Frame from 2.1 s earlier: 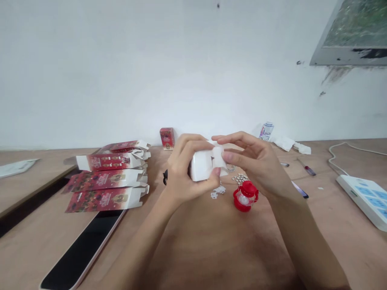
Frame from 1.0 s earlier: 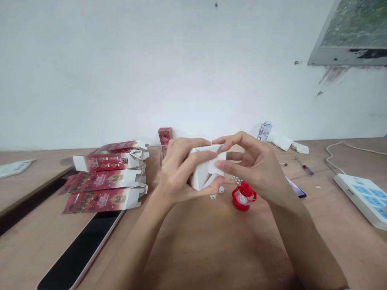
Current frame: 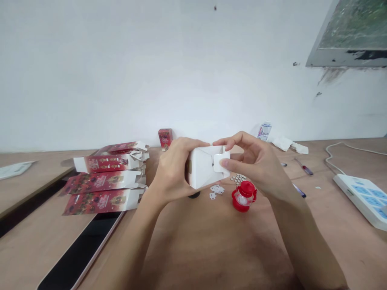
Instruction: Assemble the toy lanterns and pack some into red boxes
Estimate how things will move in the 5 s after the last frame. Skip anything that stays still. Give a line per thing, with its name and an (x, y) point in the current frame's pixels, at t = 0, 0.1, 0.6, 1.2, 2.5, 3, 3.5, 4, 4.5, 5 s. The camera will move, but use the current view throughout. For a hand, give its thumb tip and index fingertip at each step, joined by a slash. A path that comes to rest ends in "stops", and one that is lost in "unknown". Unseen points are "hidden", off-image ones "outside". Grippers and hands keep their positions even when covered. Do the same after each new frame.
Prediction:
red printed carton: (206, 167) (205, 167) (208, 168) (206, 139) (201, 166) (205, 177) (211, 181) (213, 181) (216, 179) (218, 170)
red toy lantern: (243, 197) (243, 197) (243, 197) (243, 197) (252, 135) (240, 151) (230, 154) (231, 150) (238, 148) (224, 155)
left hand: (221, 182)/(210, 149) (222, 184)/(210, 149) (221, 185)/(214, 150) (221, 174)/(203, 128) (206, 177)/(194, 150) (213, 188)/(205, 156) (219, 189)/(209, 157) (220, 186)/(209, 156) (224, 184)/(211, 152) (219, 177)/(201, 124)
right hand: (221, 163)/(229, 154) (220, 162)/(230, 154) (219, 167)/(226, 159) (210, 161)/(210, 147) (281, 124)/(276, 118) (257, 127)/(249, 126) (225, 144)/(229, 139) (220, 144)/(226, 141) (229, 140)/(229, 138) (244, 141)/(224, 140)

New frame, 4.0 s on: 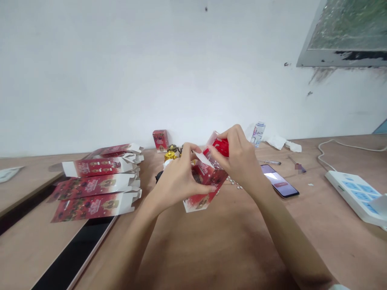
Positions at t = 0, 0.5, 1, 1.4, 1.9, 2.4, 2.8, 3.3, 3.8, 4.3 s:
red printed carton: (203, 183) (205, 181) (204, 173) (212, 176) (206, 178) (198, 173) (223, 122) (173, 134) (172, 137) (171, 140)
red toy lantern: (219, 151) (226, 149) (209, 157) (211, 166) hidden hidden hidden hidden hidden hidden
left hand: (212, 187)/(201, 157) (216, 185)/(203, 153) (210, 179)/(191, 126) (212, 190)/(211, 143) (207, 186)/(210, 154) (200, 181)/(183, 143) (223, 227)/(220, 197) (219, 240)/(216, 236) (222, 238)/(218, 237) (213, 241)/(212, 236)
right hand: (211, 145)/(217, 142) (220, 141)/(220, 139) (232, 142)/(212, 141) (224, 140)/(227, 118) (227, 149)/(214, 129) (208, 167)/(191, 154) (221, 127)/(231, 95) (174, 135)/(176, 124) unknown

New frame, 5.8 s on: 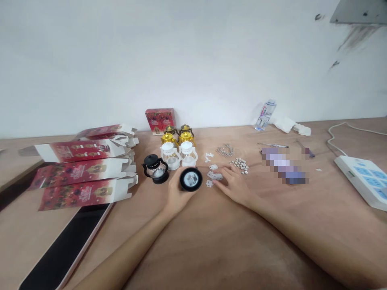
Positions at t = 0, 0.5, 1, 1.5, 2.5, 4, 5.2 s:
black toy lantern: (190, 180) (195, 177) (199, 179) (197, 176) (199, 180) stops
right hand: (215, 179)/(213, 173) (238, 168)/(235, 166) (237, 168)/(233, 165) (239, 171)/(231, 169) (213, 181)/(208, 179) (222, 180)/(218, 182) (244, 173)/(245, 176)

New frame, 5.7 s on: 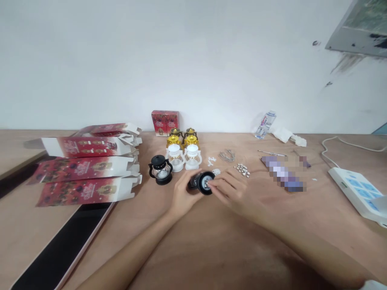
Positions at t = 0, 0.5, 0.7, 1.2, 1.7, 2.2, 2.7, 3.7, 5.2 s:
black toy lantern: (202, 183) (201, 180) (201, 180) (197, 176) (199, 178) (199, 178) (200, 179) (201, 180) (198, 178)
white plastic battery cover: hidden hidden hidden (212, 188) (213, 189) (210, 182) (206, 180) (204, 178) (200, 177)
left hand: (207, 188)/(203, 172) (204, 186)/(201, 171) (203, 185)/(200, 171) (201, 184)/(195, 170) (203, 184)/(197, 171) stops
right hand: (213, 184)/(210, 187) (210, 195)/(204, 182) (208, 193)/(203, 181) (222, 186)/(214, 185) (216, 192)/(218, 196) (221, 189)/(215, 188) (214, 181)/(209, 182) (206, 170)/(209, 175) (207, 182)/(201, 180)

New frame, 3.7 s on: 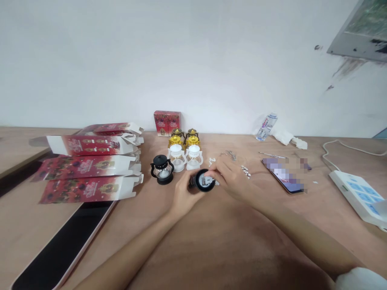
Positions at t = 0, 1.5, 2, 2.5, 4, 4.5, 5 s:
right hand: (208, 170)/(211, 175) (209, 182)/(203, 180) (211, 178)/(209, 182) (220, 156)/(219, 159) (208, 173)/(208, 173) (211, 179)/(207, 182) (213, 185)/(206, 188)

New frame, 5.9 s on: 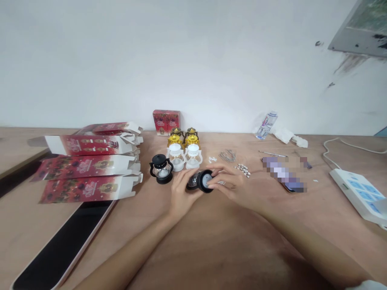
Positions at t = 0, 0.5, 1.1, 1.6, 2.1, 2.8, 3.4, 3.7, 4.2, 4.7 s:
black toy lantern: (201, 181) (203, 184) (206, 186) (210, 171) (201, 182) stops
left hand: (204, 186)/(199, 171) (207, 188)/(201, 172) (208, 190)/(203, 174) (203, 190)/(193, 166) (204, 188)/(195, 174) (201, 182)/(196, 171) (200, 179)/(196, 169) (201, 180)/(196, 169) stops
right hand: (213, 183)/(210, 188) (210, 186)/(211, 179) (210, 194)/(206, 176) (213, 192)/(221, 186) (230, 155)/(227, 154) (235, 145)/(233, 145) (238, 145)/(238, 147) (239, 145)/(239, 148) (236, 147)/(236, 149) (234, 144)/(236, 147)

